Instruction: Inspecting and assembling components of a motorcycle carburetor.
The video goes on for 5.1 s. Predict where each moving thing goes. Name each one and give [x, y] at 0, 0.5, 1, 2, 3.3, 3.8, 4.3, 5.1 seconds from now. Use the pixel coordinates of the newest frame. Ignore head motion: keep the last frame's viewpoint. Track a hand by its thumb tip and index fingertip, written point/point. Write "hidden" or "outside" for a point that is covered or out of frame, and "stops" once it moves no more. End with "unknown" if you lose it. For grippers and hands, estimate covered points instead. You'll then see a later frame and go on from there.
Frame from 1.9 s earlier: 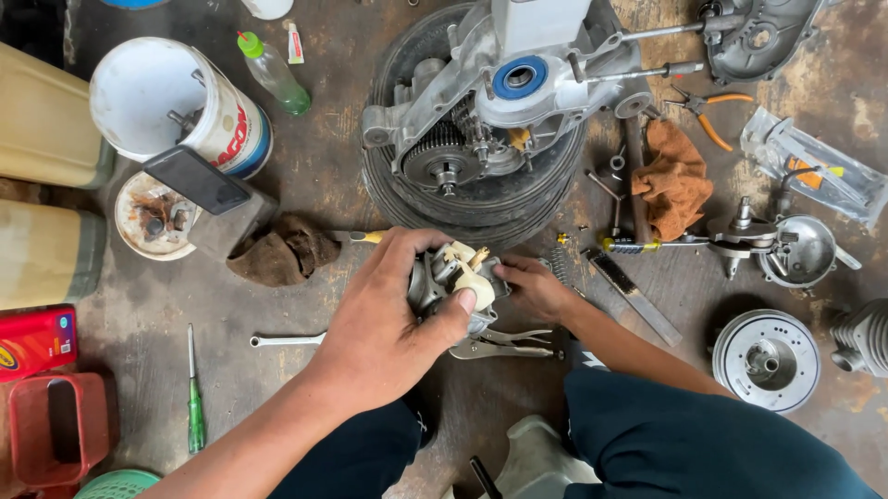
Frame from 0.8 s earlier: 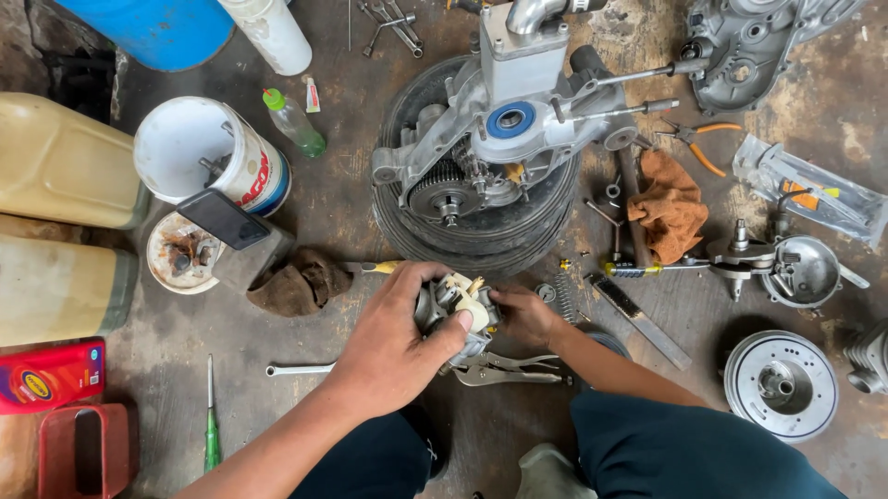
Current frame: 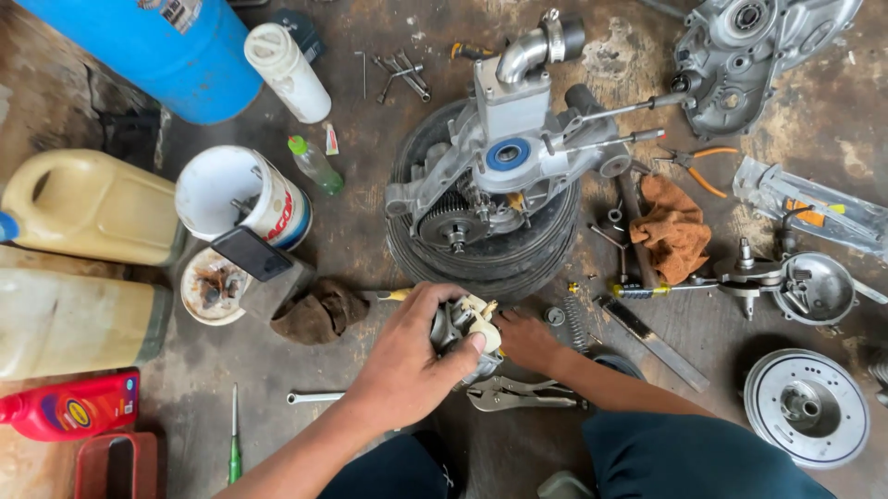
grey metal carburetor with cream float: [468, 337] [475, 341] [500, 346] [543, 343] [541, 348] [537, 359] [529, 344] [530, 332]
left hand: [474, 344]/[462, 303] [480, 340]/[467, 311] [501, 350]/[486, 306] [554, 348]/[535, 305] [554, 370]/[532, 303] [557, 367]/[529, 304] [557, 377]/[530, 299] [557, 358]/[511, 282]
right hand: [505, 341]/[498, 330] [508, 335]/[504, 321] [569, 334]/[538, 289] [585, 355]/[549, 280] [599, 349]/[600, 332] [582, 362]/[575, 351] [570, 387]/[560, 367] [562, 363]/[565, 338]

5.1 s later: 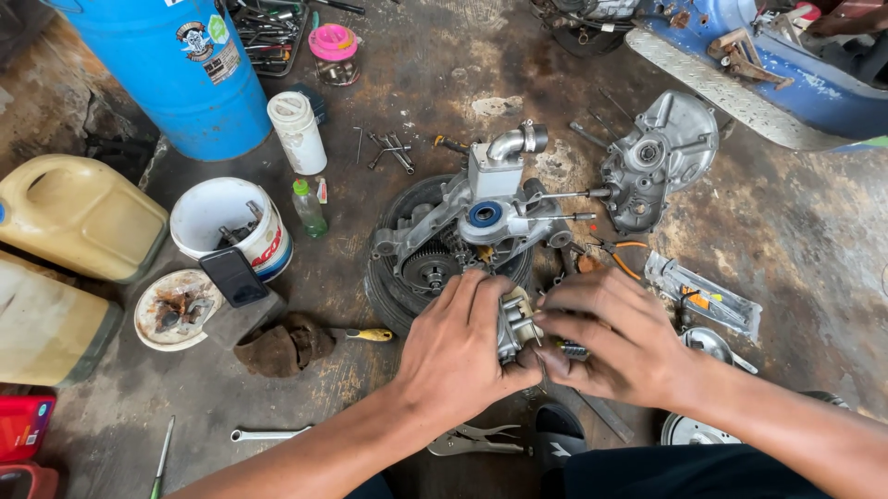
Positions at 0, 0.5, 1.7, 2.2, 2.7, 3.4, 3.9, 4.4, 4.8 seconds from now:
grey metal carburetor with cream float: [512, 326] [514, 326] [508, 313] [507, 316] [507, 317] [498, 293] [497, 295] [494, 305] [499, 315]
thin metal float pin: hidden hidden [533, 336] [532, 339] [532, 338] [514, 317] [509, 320] [513, 327] hidden
left hand: [530, 350]/[502, 285] [531, 356]/[505, 283] [518, 336]/[508, 267] [518, 337]/[504, 269] [519, 339]/[505, 271] [504, 317]/[496, 252] [490, 318]/[498, 255] [502, 327]/[494, 263] [511, 342]/[504, 272]
right hand: [538, 342]/[543, 316] [543, 352]/[536, 305] [538, 346]/[540, 313] [535, 346]/[535, 313] [535, 345]/[532, 313] [520, 342]/[527, 325] [516, 337]/[516, 333] [523, 340]/[530, 338] [534, 351]/[523, 271]

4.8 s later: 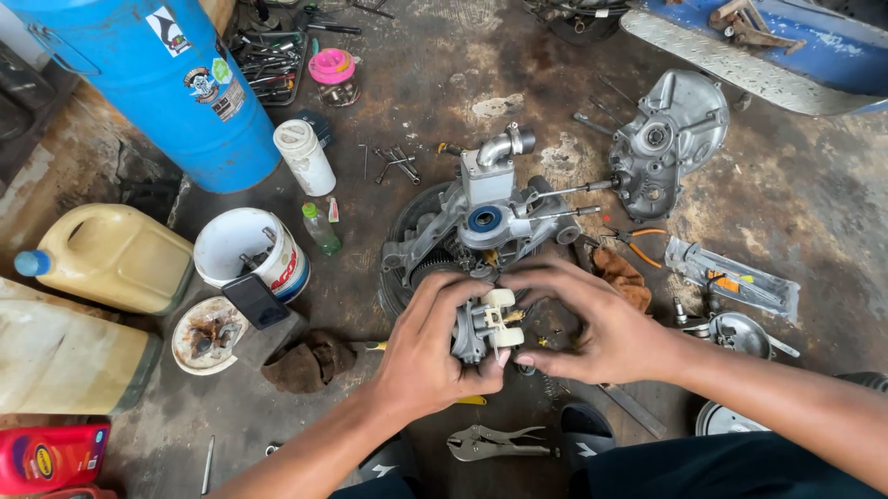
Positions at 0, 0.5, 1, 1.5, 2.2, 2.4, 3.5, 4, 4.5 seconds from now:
grey metal carburetor with cream float: [486, 327] [484, 336] [486, 340] [494, 346] stops
left hand: [501, 353]/[485, 285] [511, 372]/[472, 300] [501, 374]/[475, 306] [508, 377]/[480, 314] [503, 371]/[481, 319] [505, 367]/[482, 318] [503, 376]/[492, 330] [502, 371]/[493, 336] [506, 367]/[497, 328]
right hand: [525, 361]/[506, 281] [524, 361]/[509, 295] [527, 372]/[511, 301] [536, 374]/[517, 304] [538, 380]/[519, 313] [538, 380]/[517, 313] [532, 373]/[523, 323] [536, 371]/[519, 320] [529, 370]/[514, 312]

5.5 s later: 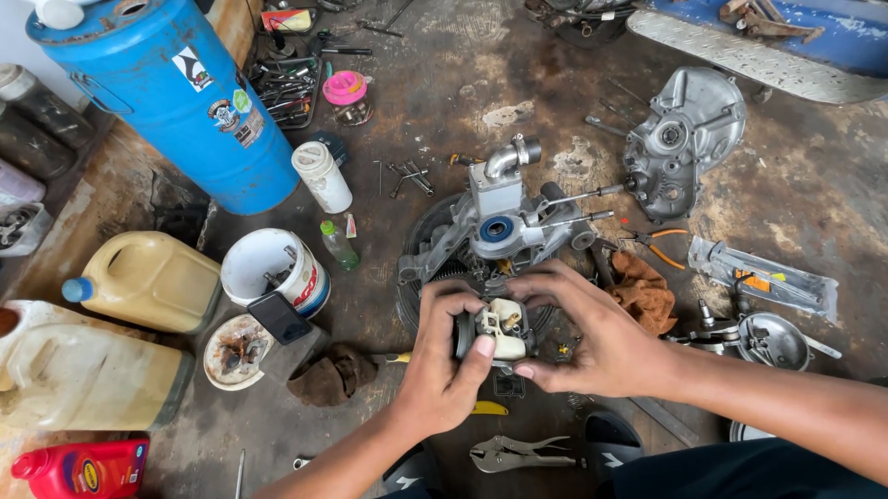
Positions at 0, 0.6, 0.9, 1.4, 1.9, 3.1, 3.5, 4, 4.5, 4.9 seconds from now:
grey metal carburetor with cream float: [494, 331] [491, 330] [491, 331] [491, 338] [505, 293] [501, 263] stops
left hand: [489, 339]/[479, 304] [485, 332]/[479, 300] [484, 333]/[480, 300] [496, 367]/[504, 331] [489, 347]/[513, 349] [479, 315]/[471, 302] [485, 313]/[462, 290] [484, 317]/[466, 280] stops
right hand: [521, 372]/[510, 286] [525, 353]/[512, 307] [530, 351]/[515, 304] [547, 290]/[482, 286] [547, 312]/[523, 264] [531, 288]/[530, 246] [534, 281]/[530, 242] [530, 285]/[527, 245] [524, 282]/[522, 245] [523, 282]/[519, 245]

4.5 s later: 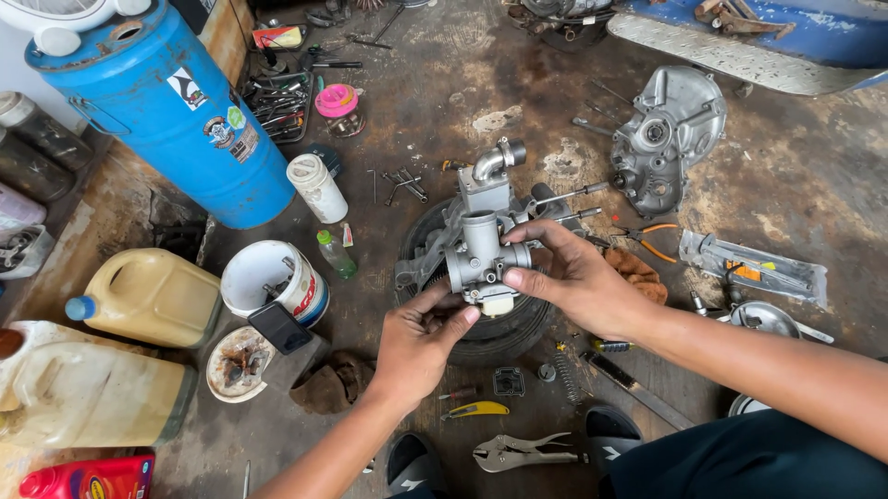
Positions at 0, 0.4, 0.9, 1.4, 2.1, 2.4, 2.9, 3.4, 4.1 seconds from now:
grey metal carburetor with cream float: [486, 263] [484, 265] [484, 265] [486, 265] [486, 265] [486, 265] [485, 265] [486, 265] [484, 290]
right hand: [509, 280]/[507, 245] [508, 280]/[503, 246] [512, 274]/[502, 244] [513, 274]/[507, 245] [514, 274]/[506, 244] [514, 273]/[506, 243] [515, 273]/[507, 244] [516, 274]/[508, 244] [511, 319]/[504, 276]

